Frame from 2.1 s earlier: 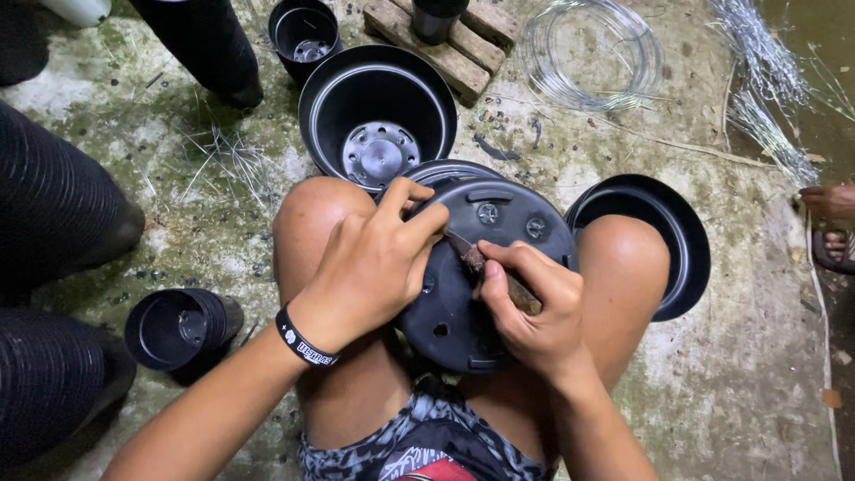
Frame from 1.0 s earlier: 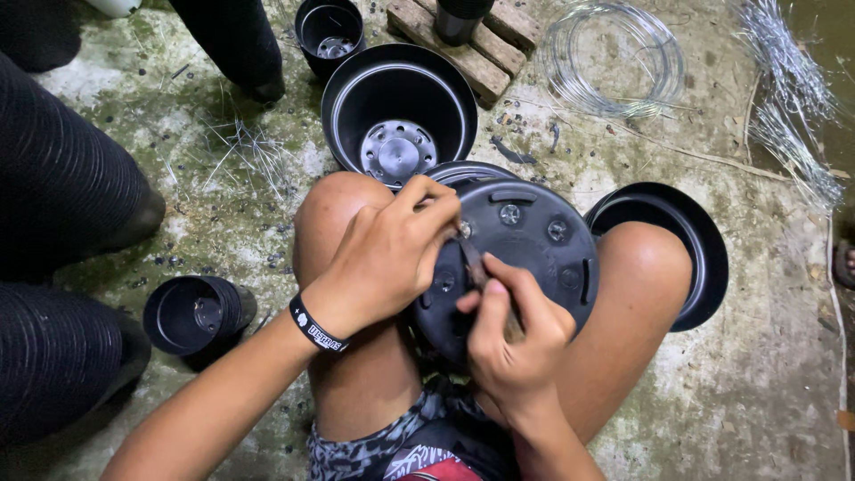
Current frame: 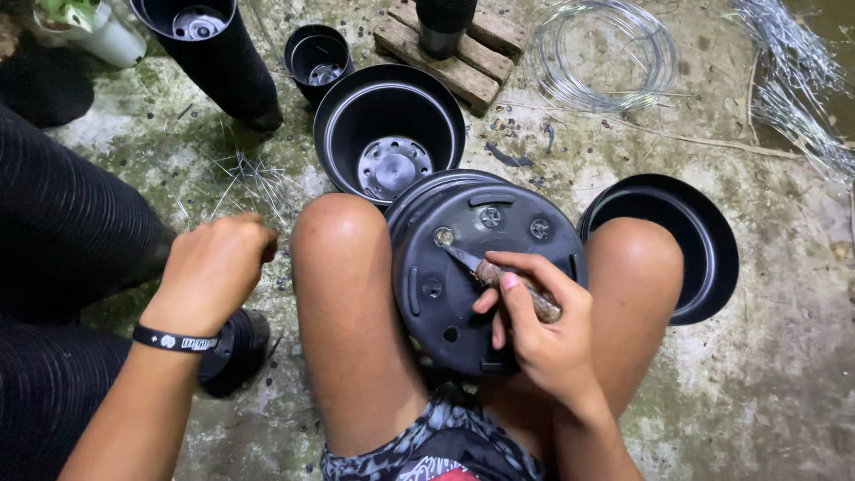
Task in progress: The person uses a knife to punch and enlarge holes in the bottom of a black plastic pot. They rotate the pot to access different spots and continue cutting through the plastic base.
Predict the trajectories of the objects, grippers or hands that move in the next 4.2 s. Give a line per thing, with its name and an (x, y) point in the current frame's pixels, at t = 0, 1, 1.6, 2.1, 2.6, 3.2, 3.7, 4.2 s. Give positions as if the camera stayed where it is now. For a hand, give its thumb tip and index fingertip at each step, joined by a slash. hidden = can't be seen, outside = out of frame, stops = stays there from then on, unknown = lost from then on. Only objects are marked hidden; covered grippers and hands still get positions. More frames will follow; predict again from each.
wooden-handled knife: (501, 279) (574, 337) (565, 335) (575, 290) (493, 345) (465, 348) (465, 349) (460, 338)
left hand: (259, 243)/(268, 248) (423, 258)/(436, 241) (425, 271)/(433, 254) (414, 297)/(426, 276) (406, 294)/(421, 274) (422, 291)/(426, 273) stops
right hand: (504, 275)/(486, 259) (589, 352)/(586, 323) (564, 349)/(576, 320) (589, 308)/(600, 278) (495, 354)/(495, 325) (461, 352)/(465, 331) (465, 349)/(464, 330) (461, 343)/(458, 325)

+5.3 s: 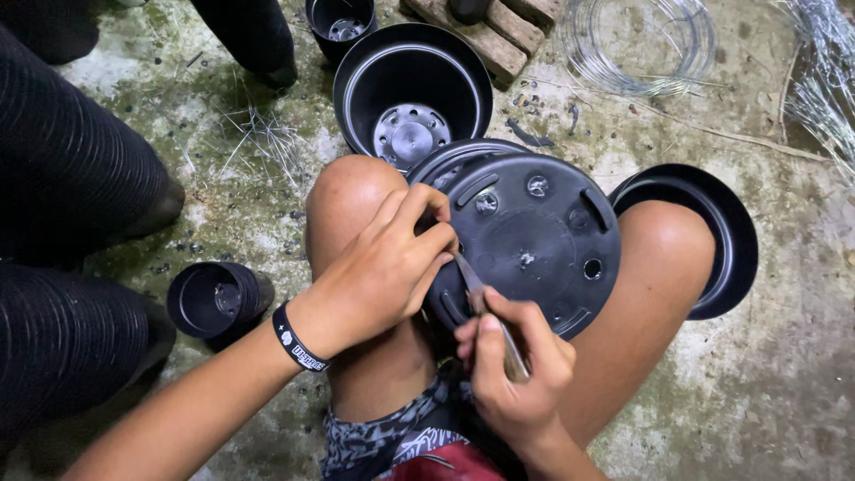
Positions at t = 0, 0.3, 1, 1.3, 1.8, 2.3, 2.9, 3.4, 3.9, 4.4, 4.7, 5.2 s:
wooden-handled knife: (486, 311) (484, 306) (484, 317) (481, 319) (488, 314) (550, 336) (620, 256) (571, 301) (513, 331) (510, 333) (496, 328) (491, 319)
left hand: (445, 263)/(446, 247) (446, 263)/(448, 245) (448, 264)/(449, 246) (445, 263)/(446, 247) (447, 265)/(453, 244) (437, 264)/(446, 244) (467, 277)/(463, 264) (339, 212)/(328, 216) (443, 292)/(441, 275) (457, 277)/(455, 262) stops
right hand: (489, 314)/(481, 297) (489, 308)/(480, 294) (485, 310)/(476, 294) (482, 309)/(476, 297) (487, 318)/(486, 300) (548, 359)/(564, 335) (624, 278)/(640, 250) (584, 313)/(585, 285) (522, 336)/(518, 313) (516, 336)/(512, 315) (502, 327)/(495, 308) (499, 324)/(488, 308)

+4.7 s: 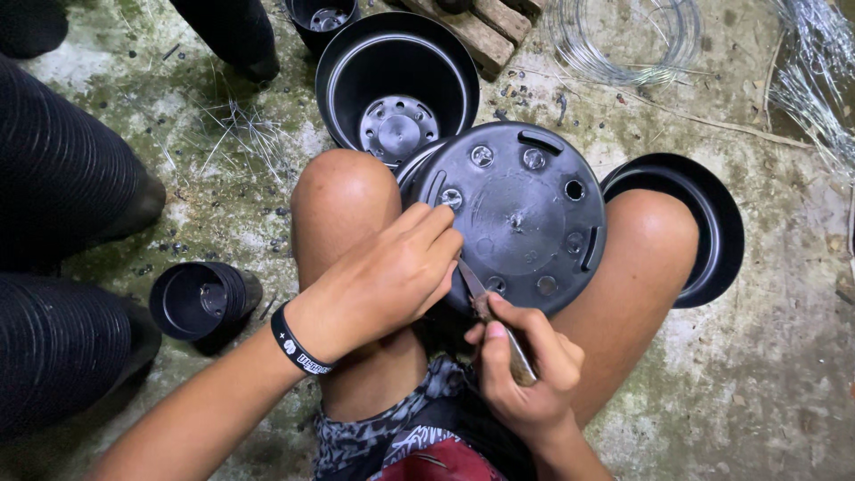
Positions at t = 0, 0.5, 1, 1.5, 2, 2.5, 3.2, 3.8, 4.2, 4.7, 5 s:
wooden-handled knife: (490, 318) (485, 310) (481, 314) (478, 306) (484, 314) (477, 323) (466, 312) (475, 324) (473, 330) (462, 320) (468, 322)
left hand: (450, 271)/(446, 258) (450, 267)/(445, 257) (448, 265)/(441, 258) (445, 264)/(443, 252) (441, 272)/(442, 260) (437, 272)/(440, 262) (448, 277)/(445, 263) (444, 275)/(460, 251) (438, 272)/(447, 253) (439, 262)/(440, 248) (424, 234)/(429, 225)
right hand: (496, 316)/(488, 298) (493, 314)/(481, 298) (487, 316)/(476, 299) (486, 310)/(473, 293) (481, 319)/(484, 298) (470, 313)/(472, 297) (465, 313)/(466, 295) (472, 318)/(473, 301) (469, 321)/(471, 304) (451, 315)/(461, 293) (461, 328)/(471, 304)

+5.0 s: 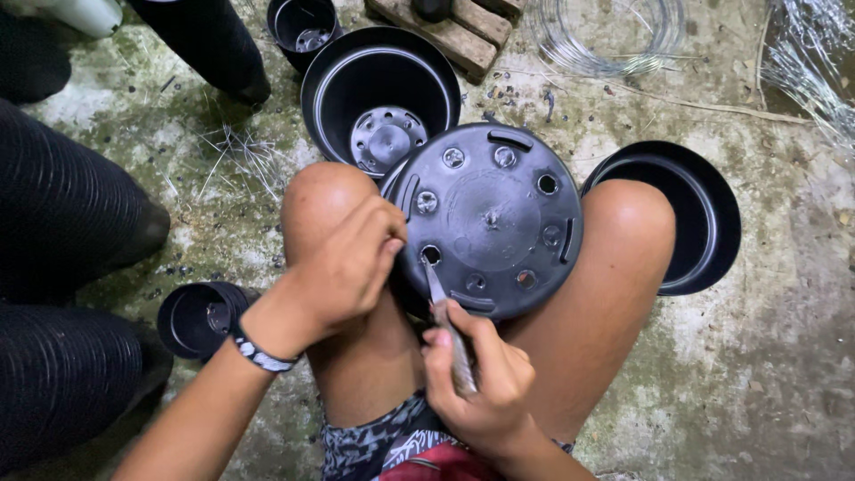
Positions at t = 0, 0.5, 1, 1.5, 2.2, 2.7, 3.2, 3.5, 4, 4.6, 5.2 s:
large black plastic pot: (484, 220) (484, 220) (456, 238) (452, 248) (459, 245) (455, 248) (461, 251) (461, 250) (457, 249) stops
wooden-handled knife: (448, 325) (554, 321) (571, 333) (555, 329) (530, 332) (531, 337) (512, 312) (502, 307) (545, 288) (535, 285) (537, 293)
left hand: (400, 241)/(404, 231) (226, 280)/(243, 252) (416, 318)/(406, 269) (434, 347)/(417, 314) (438, 349)/(428, 309) (445, 324)/(421, 294) (438, 312)/(424, 297) (436, 309)/(422, 294) (416, 286)/(408, 276) (403, 264)/(389, 216) (402, 263)/(390, 217)
right hand: (442, 331)/(450, 307) (560, 332)/(566, 303) (579, 348)/(588, 322) (565, 344)/(574, 316) (541, 345)/(541, 318) (545, 349)/(542, 323) (518, 321)/(517, 294) (503, 314)/(505, 289) (548, 292)/(555, 270) (536, 286)/(540, 264) (540, 293)/(546, 270)

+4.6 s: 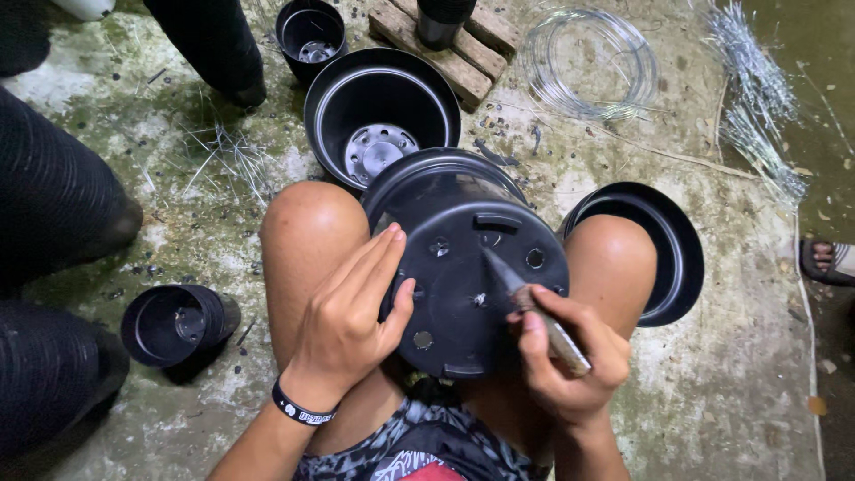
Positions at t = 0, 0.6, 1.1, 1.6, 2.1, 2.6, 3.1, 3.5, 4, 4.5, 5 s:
wooden-handled knife: (532, 307) (535, 315) (488, 312) (452, 307) (455, 313) (452, 312) (450, 317) (445, 314) (439, 301) (438, 304) (481, 309)
right hand: (533, 308)/(537, 288) (537, 315)/(544, 293) (488, 312)/(488, 290) (448, 318)/(453, 293) (456, 325)/(460, 304) (447, 323)/(451, 300) (440, 302)/(445, 289) (435, 296)/(444, 285) (433, 301)/(443, 277) (435, 301)/(442, 279) (496, 302)/(479, 285)

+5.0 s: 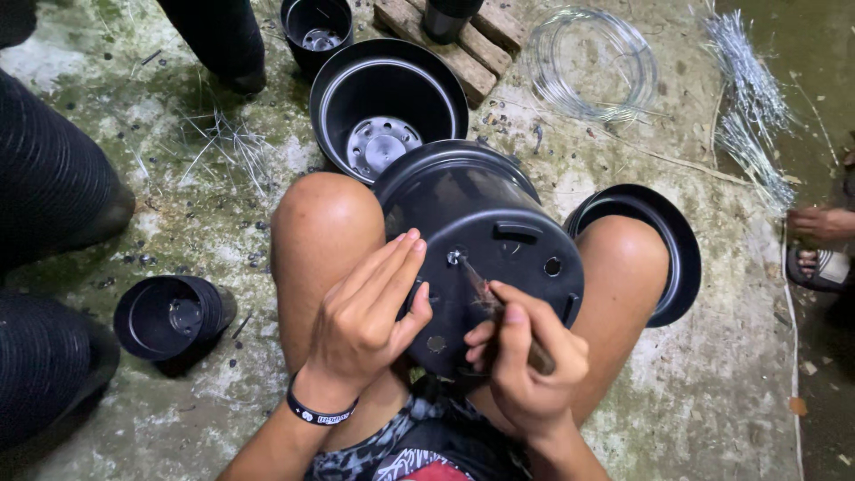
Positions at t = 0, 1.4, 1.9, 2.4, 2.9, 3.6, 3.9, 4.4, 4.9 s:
large black plastic pot: (477, 261) (442, 257) (469, 261) (451, 247) (467, 244) (461, 229) (464, 219) (490, 251) (506, 267)
wooden-handled knife: (496, 309) (493, 335) (542, 337) (535, 344) (558, 342) (564, 337) (585, 327) (566, 324) (531, 313)
left hand: (420, 281)/(416, 240) (379, 267)/(371, 232) (419, 244)/(423, 209) (401, 228)/(398, 238) (414, 202)/(405, 223) (416, 238)/(407, 239) (425, 213)/(422, 212) (443, 226)/(460, 189) (468, 247)/(495, 202)
right hand: (512, 303)/(493, 285) (470, 332)/(489, 313) (531, 327)/(541, 320) (524, 335)/(535, 333) (552, 335)/(560, 328) (568, 325)/(568, 325) (592, 313)/(585, 320) (566, 320)/(569, 313) (521, 308)/(530, 296)

